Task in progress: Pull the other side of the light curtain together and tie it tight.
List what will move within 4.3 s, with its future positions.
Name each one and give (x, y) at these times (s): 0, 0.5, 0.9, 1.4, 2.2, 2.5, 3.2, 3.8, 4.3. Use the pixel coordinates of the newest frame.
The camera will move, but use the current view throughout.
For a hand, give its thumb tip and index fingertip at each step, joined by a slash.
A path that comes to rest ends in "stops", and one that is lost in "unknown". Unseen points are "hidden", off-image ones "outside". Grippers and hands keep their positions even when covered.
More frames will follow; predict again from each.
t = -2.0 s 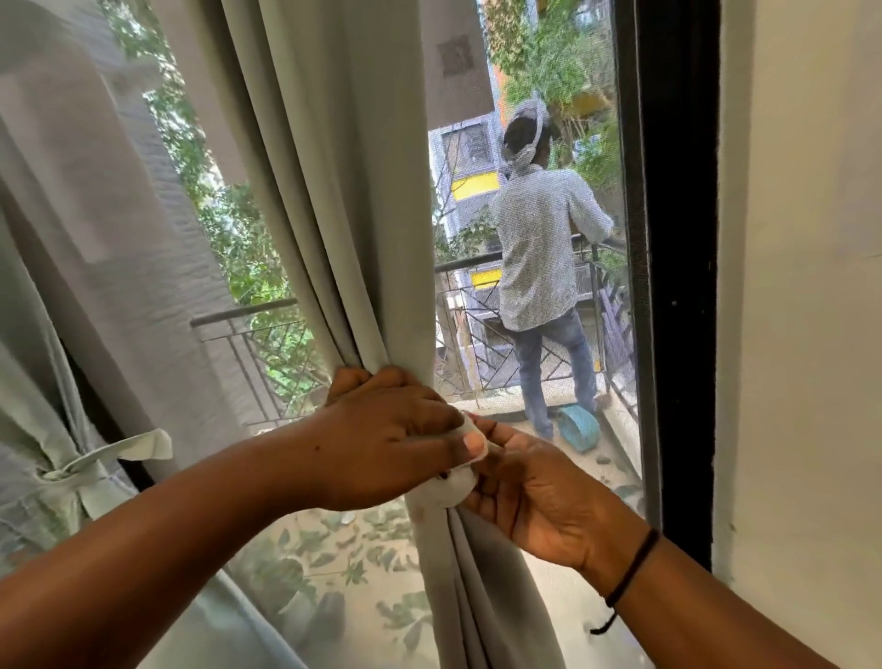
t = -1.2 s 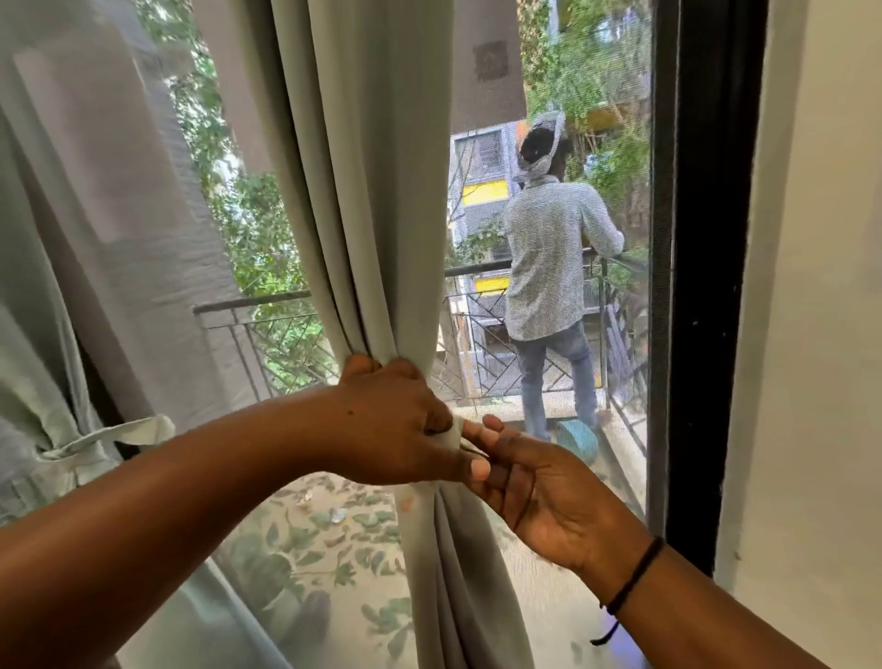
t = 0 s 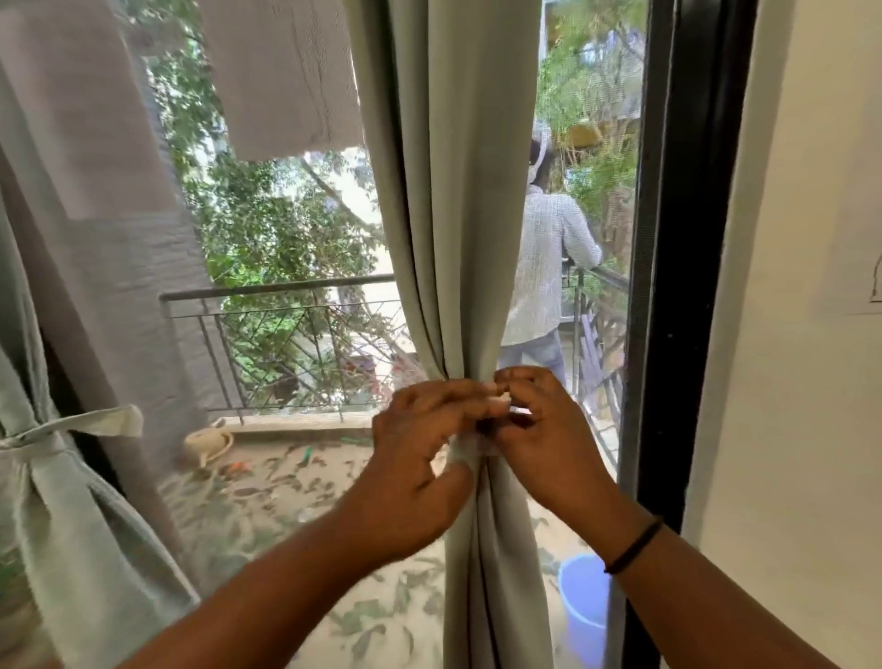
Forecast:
light grey-green curtain: (462, 324) (470, 348) (470, 343) (470, 355) (484, 344) (489, 426) (429, 474) (415, 536) (444, 533)
fabric curtain tieback: (482, 430) (482, 416) (491, 410) (506, 418) (508, 405) (509, 399) (484, 389) stops
left hand: (467, 458)/(499, 391) (504, 432)/(464, 394) (481, 428)/(468, 396) (476, 440)/(471, 423) (511, 386)/(519, 374) (500, 397)/(504, 387) (423, 472)/(412, 429) (354, 500)/(365, 494) (416, 574)/(404, 552)
right hand: (477, 419)/(474, 402) (466, 410)/(482, 405) (503, 390)/(526, 414) (510, 411)/(527, 430) (524, 341)/(514, 340) (526, 330)/(521, 326) (455, 429)/(447, 439) (471, 500)/(497, 487) (468, 571)/(515, 523)

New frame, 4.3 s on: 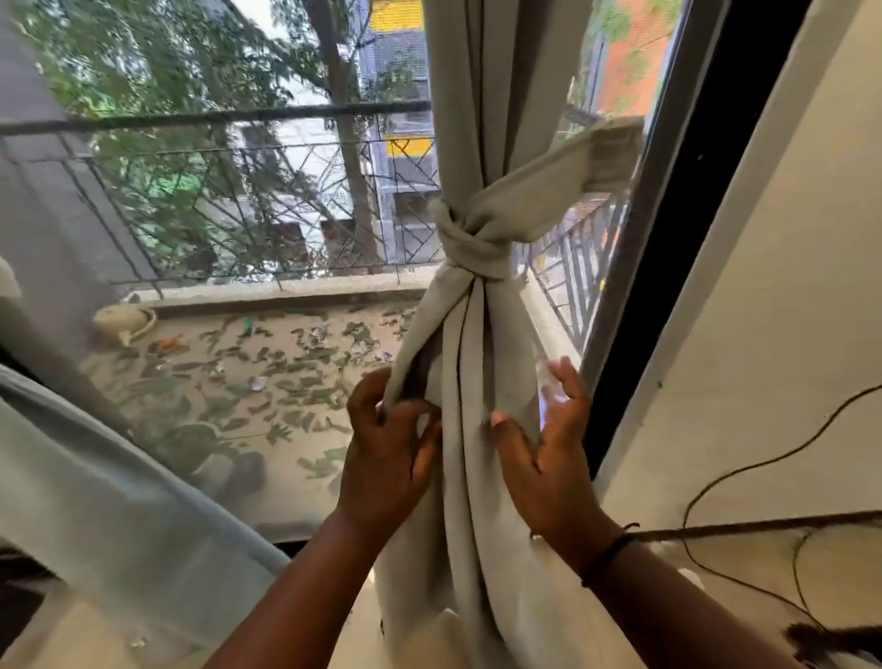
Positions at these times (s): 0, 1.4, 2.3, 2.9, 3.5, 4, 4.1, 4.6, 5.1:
light grey-green curtain: (471, 379) (498, 386) (441, 365) (492, 375) (489, 417) (479, 391) (476, 385) (482, 371) (465, 385)
fabric curtain tieback: (510, 218) (510, 218) (510, 218) (510, 218) (510, 218) (510, 219) (504, 212) (518, 196) (474, 180)
left hand: (439, 423)/(423, 403) (511, 351)/(483, 323) (402, 338)/(415, 352) (469, 352)/(480, 325) (527, 293)/(501, 255) (517, 262)/(455, 193) (520, 225)/(455, 160) (539, 233)/(512, 187) (506, 241)/(473, 213)
right hand: (498, 414)/(545, 364) (510, 391)/(527, 369) (503, 376)/(496, 386) (531, 337)/(534, 290) (515, 328)/(484, 316) (573, 189)/(544, 207) (515, 134)/(512, 160) (551, 77)/(521, 85) (498, 128)/(535, 129)

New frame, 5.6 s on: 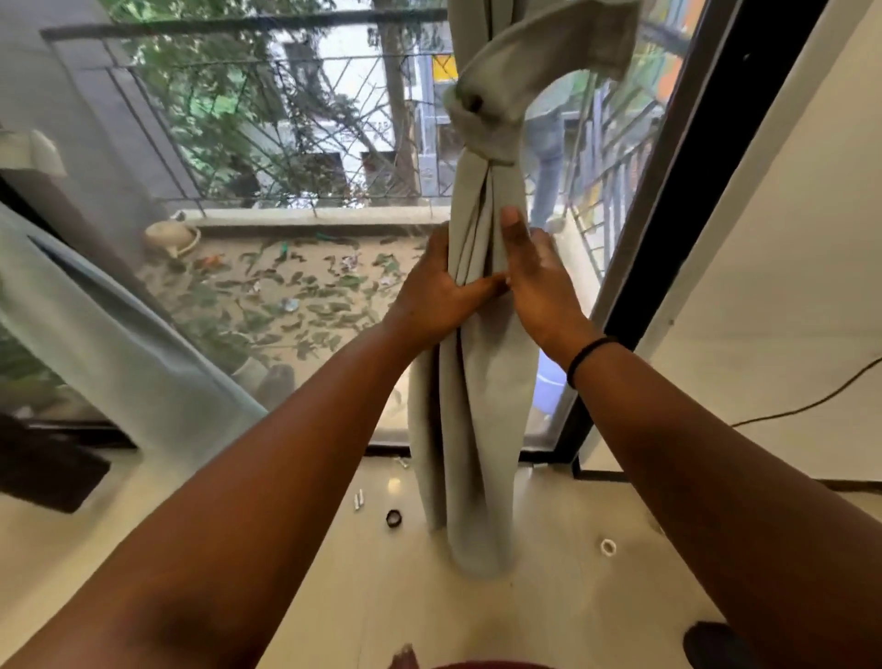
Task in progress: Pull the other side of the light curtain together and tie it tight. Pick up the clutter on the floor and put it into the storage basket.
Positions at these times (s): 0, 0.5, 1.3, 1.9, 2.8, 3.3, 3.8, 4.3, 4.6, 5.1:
light grey-green curtain: (482, 331) (479, 312) (426, 463) stops
white battery: (357, 502) (357, 502) (357, 502) (357, 502) (357, 502) (357, 502) (354, 506) (347, 509) (346, 513) (342, 477)
left hand: (508, 275)/(475, 222) (424, 414)/(406, 380) (253, 560)/(248, 526) (297, 490)/(291, 476) (335, 502)/(330, 496) (352, 510)/(344, 493) (357, 515)/(351, 494) (350, 512)/(344, 501) (352, 518)/(345, 504) (347, 487)/(346, 464)
right hand: (503, 210)/(494, 228) (477, 388)/(508, 373) (315, 555)/(336, 531) (367, 488)/(376, 476) (376, 499)/(379, 495) (375, 495)/(371, 495) (372, 498)/(371, 493) (360, 503)/(361, 492) (358, 512)/(362, 500) (356, 499)/(361, 479)

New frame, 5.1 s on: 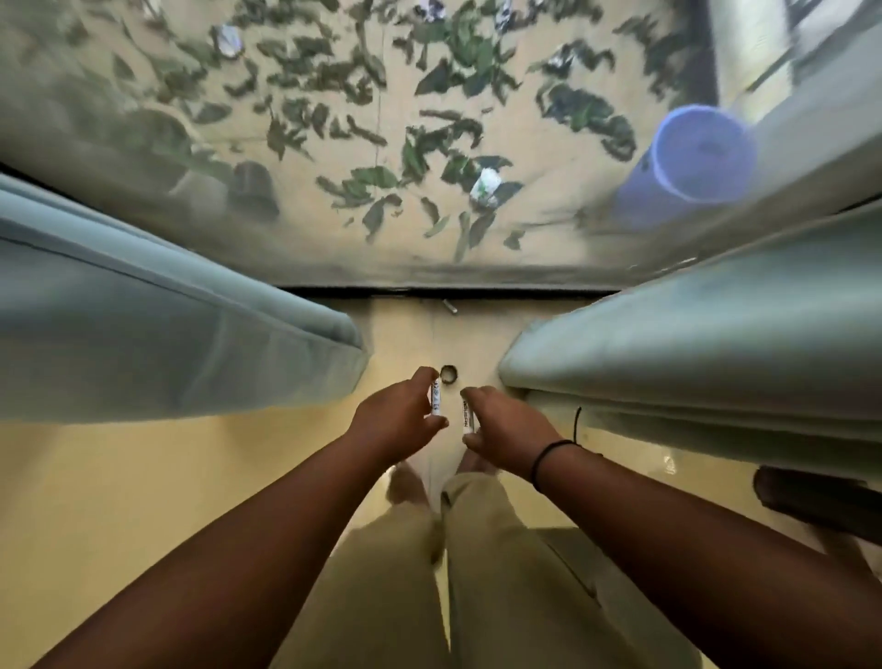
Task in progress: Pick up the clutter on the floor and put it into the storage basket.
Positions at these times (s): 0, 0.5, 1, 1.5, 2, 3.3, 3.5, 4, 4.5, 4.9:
white battery: (436, 397) (562, 567) outside outside outside outside hidden hidden hidden hidden
white battery: (467, 412) (619, 603) outside outside outside hidden hidden hidden hidden hidden
left hand: (449, 415)/(435, 373) (563, 610)/(577, 529) outside outside outside outside outside (713, 613)/(643, 542) (543, 451)/(497, 416) (491, 407)/(460, 387)
right hand: (464, 430)/(461, 393) (614, 613)/(616, 563) outside outside outside outside outside (866, 618)/(836, 531) (598, 460)/(568, 398) (519, 378)/(497, 346)

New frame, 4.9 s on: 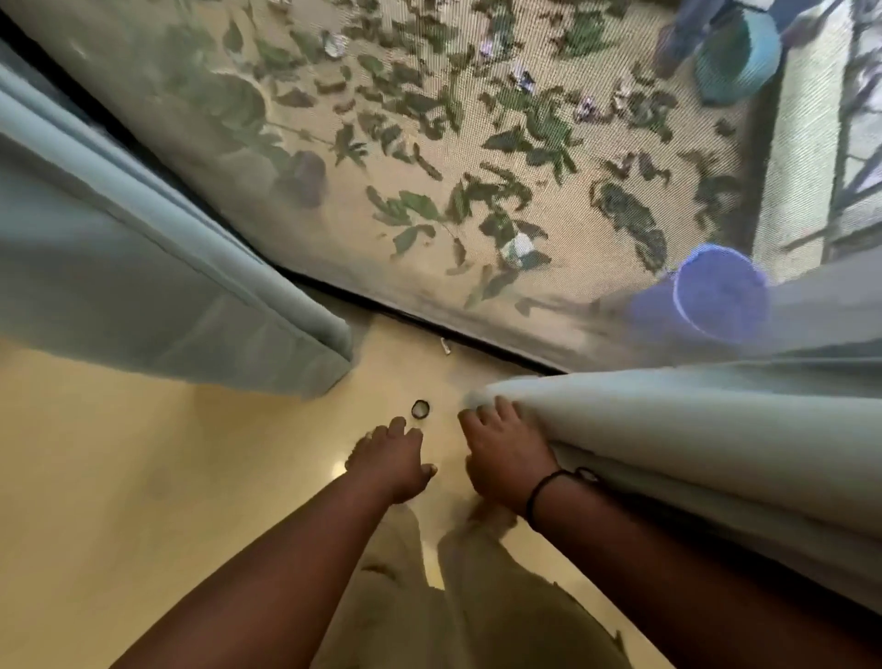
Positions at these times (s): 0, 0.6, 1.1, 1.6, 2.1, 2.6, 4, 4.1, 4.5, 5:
white battery: (445, 345) (445, 345) (445, 345) (445, 345) (447, 345) (450, 415) outside outside outside outside
black tape ring: (420, 410) (420, 410) (420, 410) (423, 412) (422, 411) (422, 440) outside outside outside outside
left hand: (436, 464)/(416, 434) (389, 417)/(380, 396) (424, 413)/(409, 394) (421, 405)/(408, 394) (414, 398)/(410, 398) (423, 430)/(416, 423) outside outside outside outside
right hand: (470, 448)/(461, 409) (466, 458)/(483, 450) (466, 389)/(466, 389) (452, 375)/(441, 361) (453, 349)/(458, 354) (460, 425)/(441, 409) outside outside outside outside

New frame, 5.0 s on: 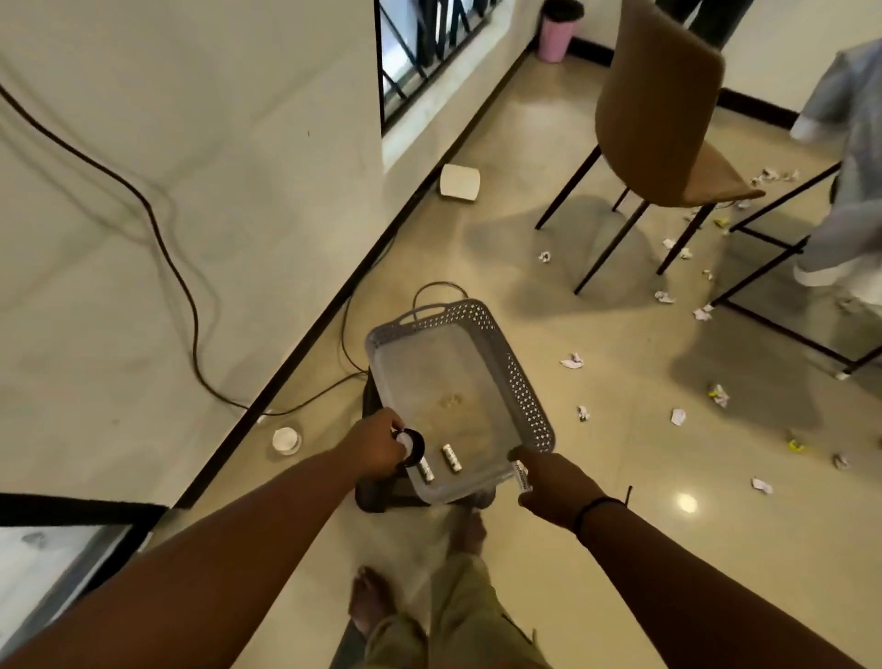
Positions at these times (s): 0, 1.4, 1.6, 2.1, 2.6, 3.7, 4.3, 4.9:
white battery: (522, 476) (441, 433) hidden hidden hidden hidden hidden hidden
black tape ring: (408, 447) (410, 406) hidden hidden hidden hidden hidden hidden
white tape ring: (263, 526) (263, 526) (263, 526) (263, 526) (263, 526) (267, 527) (275, 529) (265, 544)
white battery: (145, 545) (145, 545) (145, 545) (145, 545) (145, 545) (145, 545) (150, 550) (200, 572)
left hand: (405, 442)/(399, 429) (320, 492)/(316, 484) (241, 564)/(234, 549) outside (67, 652)/(71, 639) (139, 562)/(122, 561) (140, 556)/(131, 549) (185, 582)/(187, 586)
right hand: (519, 493)/(507, 454) (416, 398)/(411, 383) (345, 406)/(342, 393) (125, 584)/(134, 554) (209, 557)/(215, 543) (256, 529)/(252, 517) (261, 527)/(256, 522) (246, 557)/(239, 529)

